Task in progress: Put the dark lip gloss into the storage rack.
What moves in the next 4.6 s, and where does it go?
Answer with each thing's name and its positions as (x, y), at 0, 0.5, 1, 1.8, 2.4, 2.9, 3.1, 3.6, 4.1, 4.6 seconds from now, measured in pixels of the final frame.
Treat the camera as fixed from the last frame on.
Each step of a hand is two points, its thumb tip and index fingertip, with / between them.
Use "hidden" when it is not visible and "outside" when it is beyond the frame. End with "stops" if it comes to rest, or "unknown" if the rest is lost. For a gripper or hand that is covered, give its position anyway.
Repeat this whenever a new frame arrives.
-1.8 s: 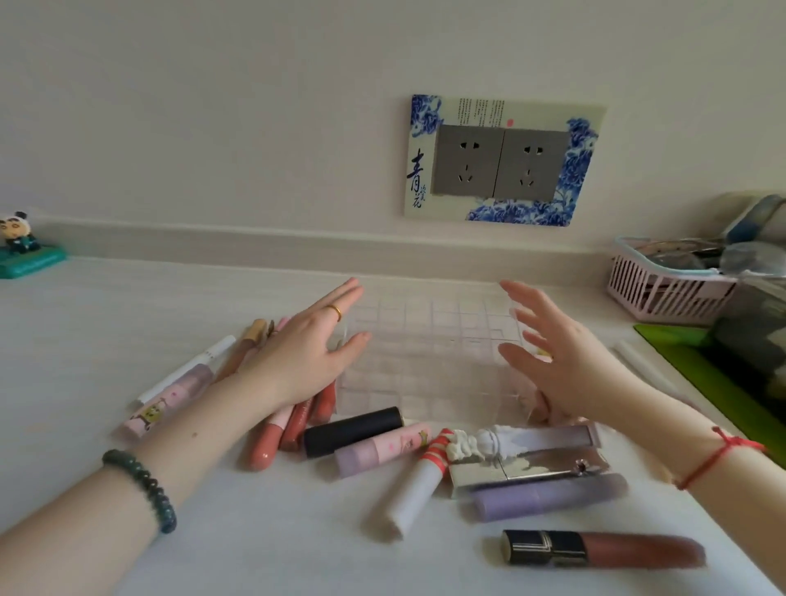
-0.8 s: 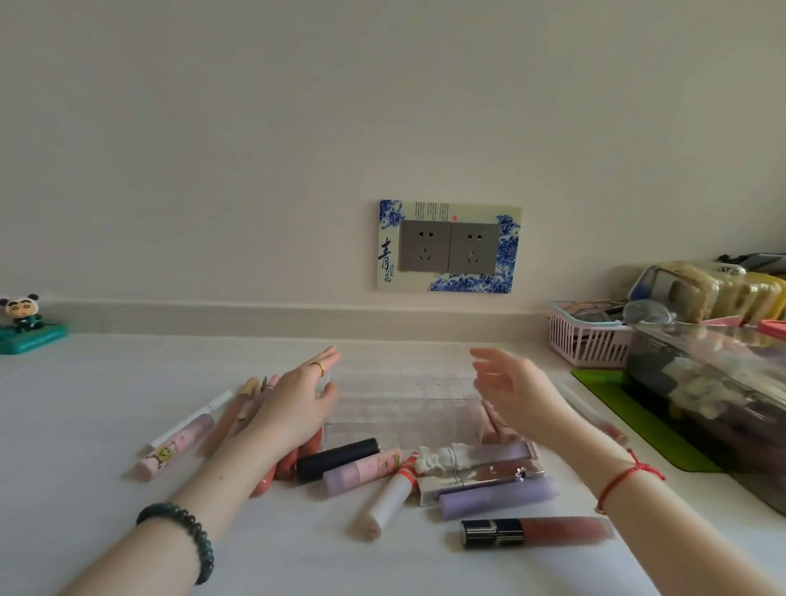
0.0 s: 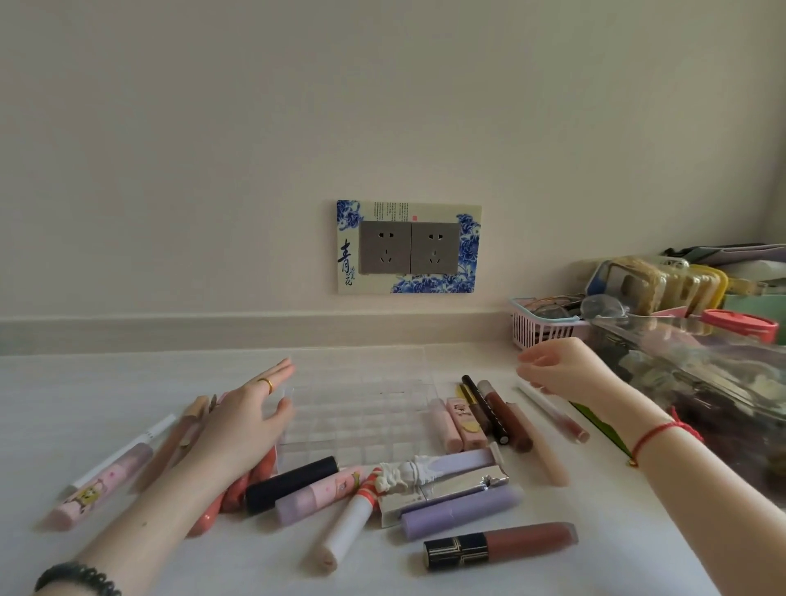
dark lip gloss with black cap: (484, 409) (487, 416) (493, 412) (344, 279) (305, 313) (304, 328) (302, 334) stops
left hand: (290, 394)/(296, 356) (292, 394)/(298, 354) (289, 395)/(298, 356) (311, 317)/(303, 290) (307, 336)/(305, 332) (307, 345)/(306, 334) stops
right hand: (515, 369)/(517, 356) (467, 373)/(473, 364) (464, 364)/(471, 366) (342, 229)/(328, 220) (304, 271)/(295, 255) (302, 291)/(292, 273) (300, 296)/(290, 279) (301, 304)/(291, 284) (303, 305)/(292, 284) (292, 316)/(288, 289)

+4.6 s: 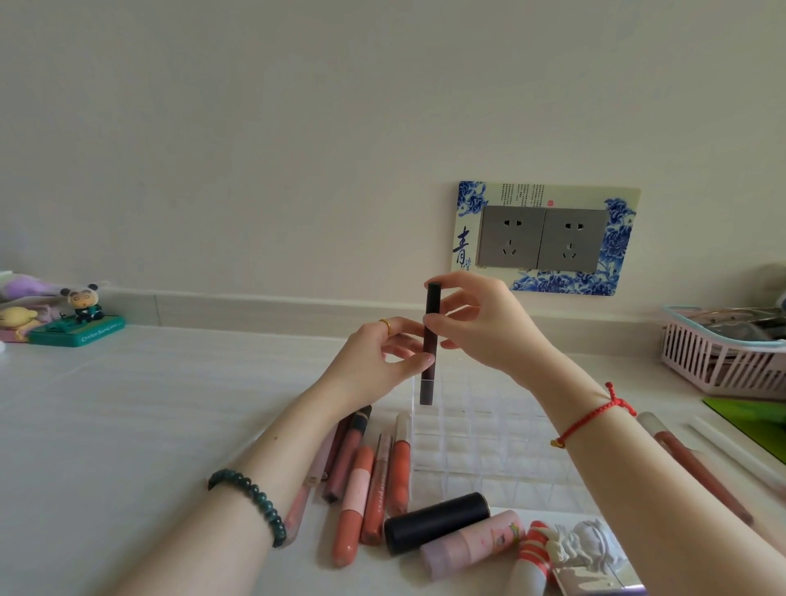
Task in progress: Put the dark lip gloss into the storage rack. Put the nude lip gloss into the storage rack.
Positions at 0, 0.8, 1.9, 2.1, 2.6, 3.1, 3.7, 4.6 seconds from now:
nude lip gloss with tan cap: (296, 443) (296, 443) (308, 441) (307, 442) (302, 389) (406, 306) (474, 304) (465, 341)
left hand: (434, 353)/(438, 338) (313, 316)/(317, 286) (287, 480)/(292, 400) (291, 479)/(290, 391) (305, 465)/(286, 356) (414, 399)/(404, 340) (467, 321)/(467, 312) (458, 364)/(481, 335)
right hand: (424, 315)/(419, 284) (392, 269)/(386, 217) (314, 387)/(325, 392) (313, 387)/(321, 388) (304, 325)/(313, 305) (409, 252)/(421, 212) (474, 265)/(484, 226) (465, 310)/(470, 278)

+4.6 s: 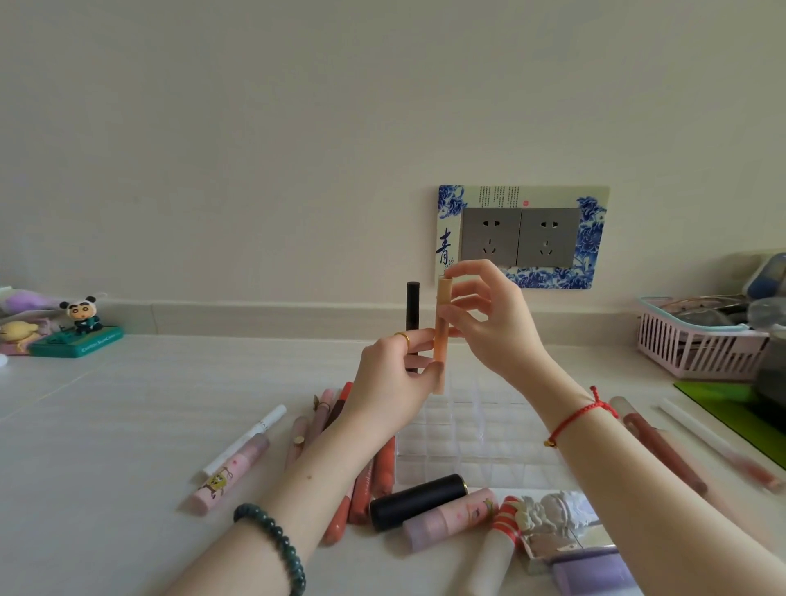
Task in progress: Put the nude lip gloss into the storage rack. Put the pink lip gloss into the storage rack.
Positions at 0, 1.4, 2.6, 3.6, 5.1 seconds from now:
pink lip gloss with bear charm: (319, 417) (319, 417) (319, 417) (319, 417) (389, 306)
left hand: (437, 357)/(456, 330) (437, 324)/(399, 282) (437, 330)/(413, 280) (319, 464)/(298, 371) (409, 381)/(398, 312)
right hand: (443, 307)/(446, 277) (434, 306)/(438, 277) (437, 305)/(440, 271) (312, 377)/(299, 352) (390, 251)/(387, 195)

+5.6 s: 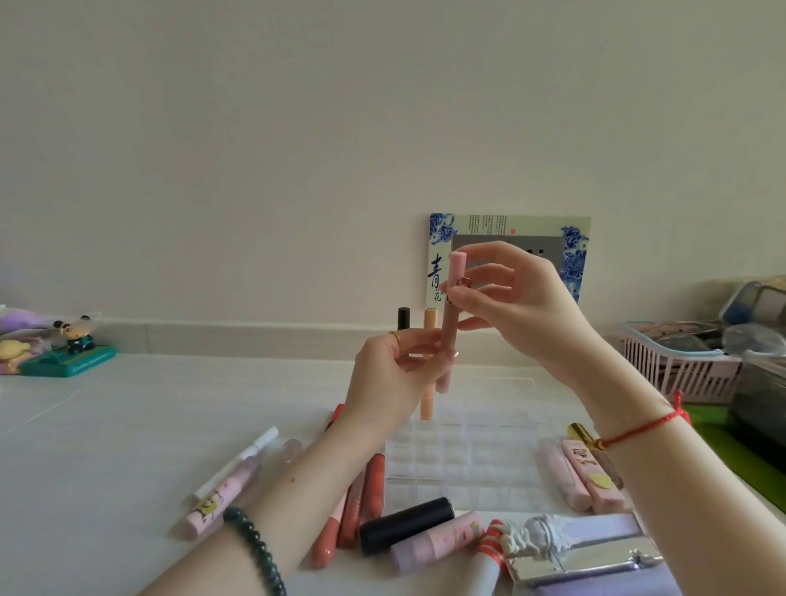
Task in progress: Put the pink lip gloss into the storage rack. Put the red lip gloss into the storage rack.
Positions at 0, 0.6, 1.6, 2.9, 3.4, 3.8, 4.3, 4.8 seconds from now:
pink lip gloss with bear charm: (451, 323) (459, 339) (454, 362) (451, 363) (452, 364) (451, 347) stops
red Colorkey lip gloss: (335, 417) (335, 417) (335, 417) (335, 417) (335, 417) (335, 417) (335, 417) (330, 451)
left hand: (456, 349)/(461, 343) (458, 371)/(465, 339) (456, 381)/(458, 351) (402, 370)/(397, 343) (381, 342)/(383, 329) (329, 294)/(332, 278) (287, 438)/(291, 402) (289, 468)/(302, 414)
right hand: (449, 290)/(447, 259) (457, 316)/(456, 292) (448, 340)/(450, 313) (447, 361)/(446, 331) (445, 364)/(446, 326) (478, 269)/(483, 240) (300, 389)/(291, 355) (322, 406)/(317, 381)

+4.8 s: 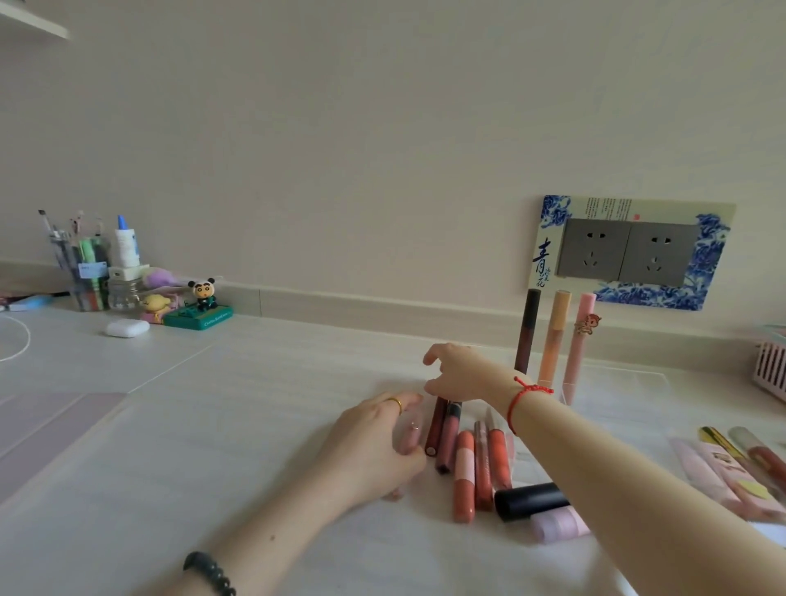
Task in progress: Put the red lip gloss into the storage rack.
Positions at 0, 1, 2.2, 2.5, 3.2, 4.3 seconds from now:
red Colorkey lip gloss: (437, 421) (447, 372) (644, 317) (632, 325) (615, 344) (612, 350)
left hand: (420, 430)/(426, 383) (440, 421)/(428, 364) (628, 352)/(640, 330) (617, 371)/(618, 335) (604, 386)/(607, 346) (611, 388)/(607, 350)
right hand: (432, 378)/(423, 355) (451, 330)/(448, 294) (642, 286)/(643, 241) (634, 300)/(634, 258) (614, 322)/(612, 283) (603, 337)/(606, 296)

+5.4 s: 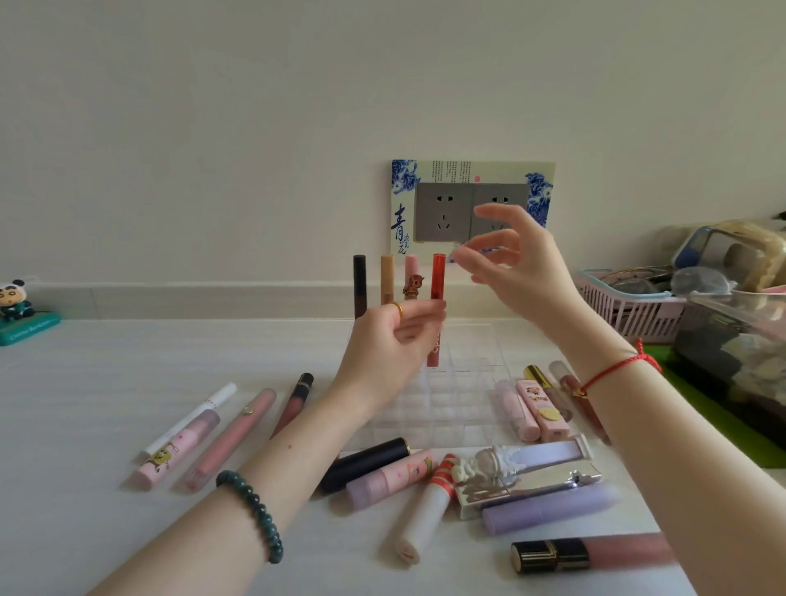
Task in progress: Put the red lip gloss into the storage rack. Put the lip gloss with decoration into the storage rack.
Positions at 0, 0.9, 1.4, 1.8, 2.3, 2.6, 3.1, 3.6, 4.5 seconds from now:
lavender lip gloss with white sculpted cap: (522, 458) (518, 464) (517, 459) (519, 454) (527, 384) (515, 283) (475, 282) (466, 296) (460, 314)
left hand: (441, 319)/(448, 300) (493, 490)/(510, 452) (472, 473)/(496, 441) (483, 462)/(513, 436) (503, 368)/(543, 320) (482, 287)/(478, 244) (464, 321)/(468, 275) (456, 339)/(464, 292) (461, 338)/(458, 296)
right hand: (450, 248)/(471, 204) (523, 470)/(507, 418) (520, 476)/(498, 428) (519, 468)/(494, 426) (529, 413)/(509, 370) (497, 297)/(511, 258) (464, 285)/(474, 261) (456, 300)/(465, 276) (452, 310)/(459, 288)

